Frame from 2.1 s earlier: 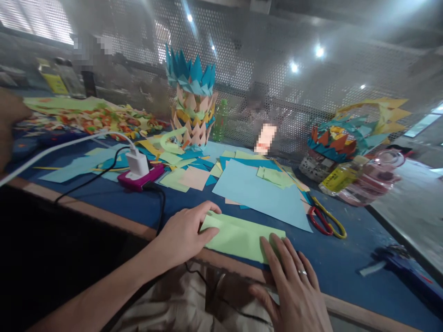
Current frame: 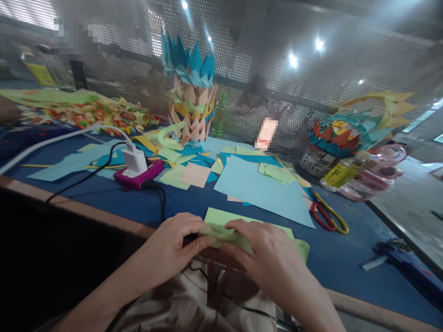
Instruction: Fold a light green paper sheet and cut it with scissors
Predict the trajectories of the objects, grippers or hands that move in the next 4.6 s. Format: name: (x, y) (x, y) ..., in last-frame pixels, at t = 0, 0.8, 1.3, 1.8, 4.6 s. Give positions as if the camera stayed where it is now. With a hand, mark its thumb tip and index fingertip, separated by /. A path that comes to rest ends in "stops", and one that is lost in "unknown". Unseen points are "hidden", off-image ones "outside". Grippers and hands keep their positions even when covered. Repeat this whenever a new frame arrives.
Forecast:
left hand: (212, 235)/(214, 240) (207, 231)/(210, 219) (203, 233)/(211, 214) (201, 230)/(209, 210) unknown
right hand: (230, 249)/(228, 234) (231, 235)/(223, 217) stops

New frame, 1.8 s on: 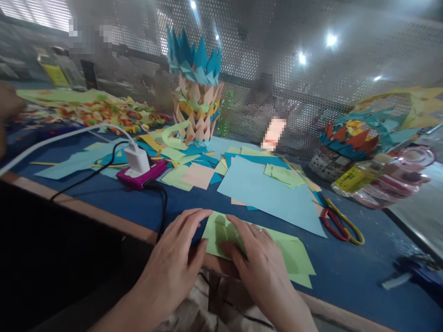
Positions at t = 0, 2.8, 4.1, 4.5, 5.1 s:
light green paper sheet: (259, 244) hidden (260, 245) (246, 241) (251, 238)

